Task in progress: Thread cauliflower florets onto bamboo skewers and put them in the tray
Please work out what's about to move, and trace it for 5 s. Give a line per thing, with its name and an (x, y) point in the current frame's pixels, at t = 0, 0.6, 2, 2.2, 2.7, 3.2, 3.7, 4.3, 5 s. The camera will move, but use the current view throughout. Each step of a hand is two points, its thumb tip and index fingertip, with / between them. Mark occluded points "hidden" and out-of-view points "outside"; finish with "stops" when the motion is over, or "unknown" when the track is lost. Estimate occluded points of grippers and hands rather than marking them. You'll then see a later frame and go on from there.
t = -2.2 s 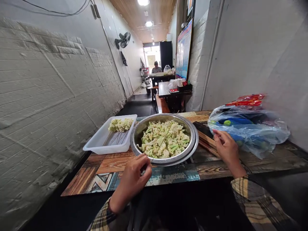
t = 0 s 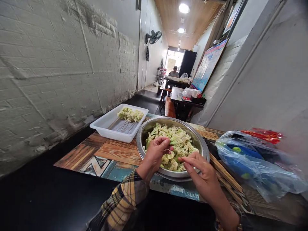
thin bamboo skewer: (190, 173) (185, 178) (189, 175) (189, 176) (186, 179) (188, 180) (185, 180) (185, 182) (188, 185)
green-stemmed cauliflower floret: (171, 143) (170, 144) (177, 143) (177, 144) (175, 146) (176, 151) (173, 150) (173, 152) (176, 155)
left hand: (172, 140)/(170, 142) (172, 141)/(170, 142) (177, 144)/(174, 143) (177, 144)/(174, 145) (175, 146)/(172, 146) (176, 153)/(175, 153) (173, 152)/(171, 152) (174, 153)/(172, 155) (174, 156)/(174, 159)
right hand: (187, 164)/(179, 161) (179, 162)/(173, 149) (181, 160)/(174, 147) (181, 160)/(174, 148) (180, 160)/(173, 152) (182, 163)/(175, 155) (180, 164)/(174, 157) (179, 163)/(173, 157) (180, 162)/(173, 160)

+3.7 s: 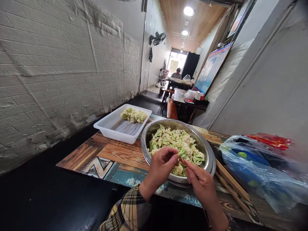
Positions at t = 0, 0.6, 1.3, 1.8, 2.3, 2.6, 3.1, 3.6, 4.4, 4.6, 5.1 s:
thin bamboo skewer: (193, 187) (193, 188) (197, 192) (199, 196) (201, 197) (199, 194) (201, 201) (200, 196) (208, 183) stops
green-stemmed cauliflower floret: (180, 154) (181, 156) (183, 159) (187, 157) (185, 156) (187, 155) (187, 157) (189, 157) (195, 152) stops
pale cauliflower floret: hidden hidden hidden hidden hidden hidden hidden hidden hidden (176, 149) (176, 140)
left hand: (181, 156)/(179, 156) (182, 157)/(180, 159) (181, 160)/(181, 163) (188, 153)/(186, 153) (188, 144)/(184, 150) (190, 146)/(184, 151) (191, 149)/(186, 153) (192, 149)/(187, 154) (179, 147)/(180, 147) (177, 152)/(177, 152) (180, 140)/(173, 137)
right hand: (187, 169)/(180, 161) (186, 168)/(180, 161) (187, 166)/(179, 163) (188, 162)/(182, 165) (189, 162)/(181, 162) (188, 161)/(183, 165) (189, 161)/(184, 168) (190, 160)/(183, 162) (200, 158)/(192, 160) (200, 159)/(192, 160) (198, 161)/(190, 162)

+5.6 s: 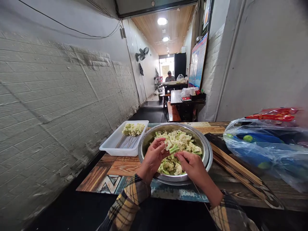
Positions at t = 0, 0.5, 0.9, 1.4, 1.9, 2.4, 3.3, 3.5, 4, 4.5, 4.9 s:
thin bamboo skewer: (189, 175) (190, 173) (192, 174) (186, 178) (185, 177) (185, 177) (185, 177) (186, 177) (185, 178) (183, 181) (182, 181)
green-stemmed cauliflower floret: (174, 150) (177, 147) (179, 146) (171, 156) stops
pale cauliflower floret: (167, 145) (168, 149) (171, 149) (161, 145) stops
left hand: (167, 145)/(164, 139) (173, 151)/(170, 146) (174, 151)/(173, 146) (162, 144)/(158, 142) (161, 143)/(156, 141) (161, 144)/(157, 142) (162, 144)/(158, 143) stops
right hand: (178, 155)/(176, 162) (183, 153)/(178, 155) (184, 153)/(178, 154) (176, 162)/(171, 164) (175, 162)/(171, 164) (175, 162)/(170, 163) (175, 163)/(170, 163) (175, 162)/(170, 165) (174, 162)/(169, 164) stops

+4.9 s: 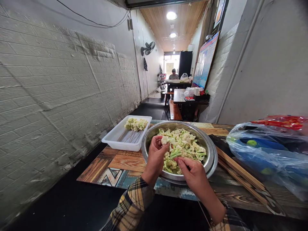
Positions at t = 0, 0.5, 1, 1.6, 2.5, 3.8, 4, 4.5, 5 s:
thin bamboo skewer: (188, 180) (189, 180) (190, 180) (191, 180) (191, 180) (194, 183) stops
pale cauliflower floret: (165, 141) (166, 142) (166, 143) (166, 143) (166, 146) (169, 148) (170, 149) (169, 146) (172, 148)
left hand: (170, 143)/(164, 139) (171, 144)/(166, 139) (170, 144)/(167, 137) (172, 145)/(167, 139) (171, 149)/(170, 145) (174, 152)/(173, 147) (175, 153)/(174, 147) (173, 150)/(171, 139) (178, 147)/(176, 147)
right hand: (179, 160)/(173, 160) (180, 160)/(174, 161) (180, 161)/(174, 161) (181, 161)/(174, 162) (181, 161)/(175, 163) (182, 159)/(175, 162) stops

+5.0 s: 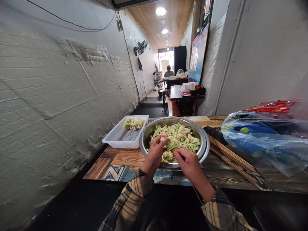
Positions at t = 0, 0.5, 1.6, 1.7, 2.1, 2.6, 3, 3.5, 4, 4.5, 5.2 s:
thin bamboo skewer: (184, 169) (182, 167) (181, 164) (181, 163) (180, 163) (181, 164) (178, 169) (177, 162) (189, 151) stops
green-stemmed cauliflower floret: (171, 146) (169, 146) (169, 147) (170, 146) (171, 145) (169, 146) (168, 149) (168, 148) (182, 141) stops
pale cauliflower floret: (164, 141) (163, 140) (167, 141) (167, 141) (167, 142) (163, 142) (161, 142) (166, 142) (180, 137) stops
white cauliflower floret: hidden hidden hidden hidden hidden hidden hidden hidden hidden (164, 143) (166, 134)
left hand: (169, 139)/(168, 140) (164, 136)/(163, 138) (165, 139)/(165, 140) (165, 139)/(165, 140) (165, 140)/(165, 141) (163, 139)/(163, 141) (162, 139)/(161, 142) (164, 140)/(164, 140) (164, 142)/(164, 142) (162, 148)/(167, 144) (167, 133)/(165, 125)
right hand: (174, 152)/(170, 154) (173, 153)/(168, 155) (171, 150)/(171, 155) (171, 149)/(171, 147) (170, 147)/(172, 142) (173, 154)/(172, 148) (171, 154)/(169, 159) (172, 151)/(171, 158) (184, 142)/(183, 149) (185, 145)/(184, 151) (186, 145)/(185, 153)

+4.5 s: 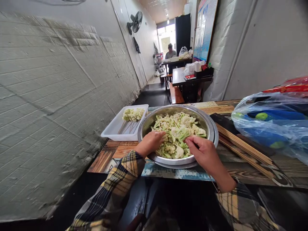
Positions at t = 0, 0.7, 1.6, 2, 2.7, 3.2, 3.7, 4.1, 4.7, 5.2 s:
thin bamboo skewer: (193, 148) (194, 148) (192, 148) (192, 148) (191, 151) (185, 156) stops
green-stemmed cauliflower floret: (183, 137) (184, 137) (185, 137) (184, 137) (183, 139) (177, 146) stops
pale cauliflower floret: (180, 133) (181, 132) (181, 134) (181, 133) (180, 135) (174, 141) stops
white cauliflower floret: (164, 136) (164, 128) (155, 130) (159, 133) (159, 131) (159, 131) (161, 132) (162, 129) (160, 130) (160, 130)
left hand: (162, 141)/(167, 137) (164, 127)/(163, 116) (153, 124)/(160, 131) (157, 131)/(161, 123) (160, 134)/(160, 122) (160, 131)/(158, 123) (163, 131)/(163, 131) (161, 131)/(160, 130) stops
right hand: (187, 141)/(186, 146) (188, 141)/(187, 150) (186, 143)/(186, 149) (186, 142)/(187, 148) (185, 143)/(185, 150) (180, 150)/(181, 157) stops

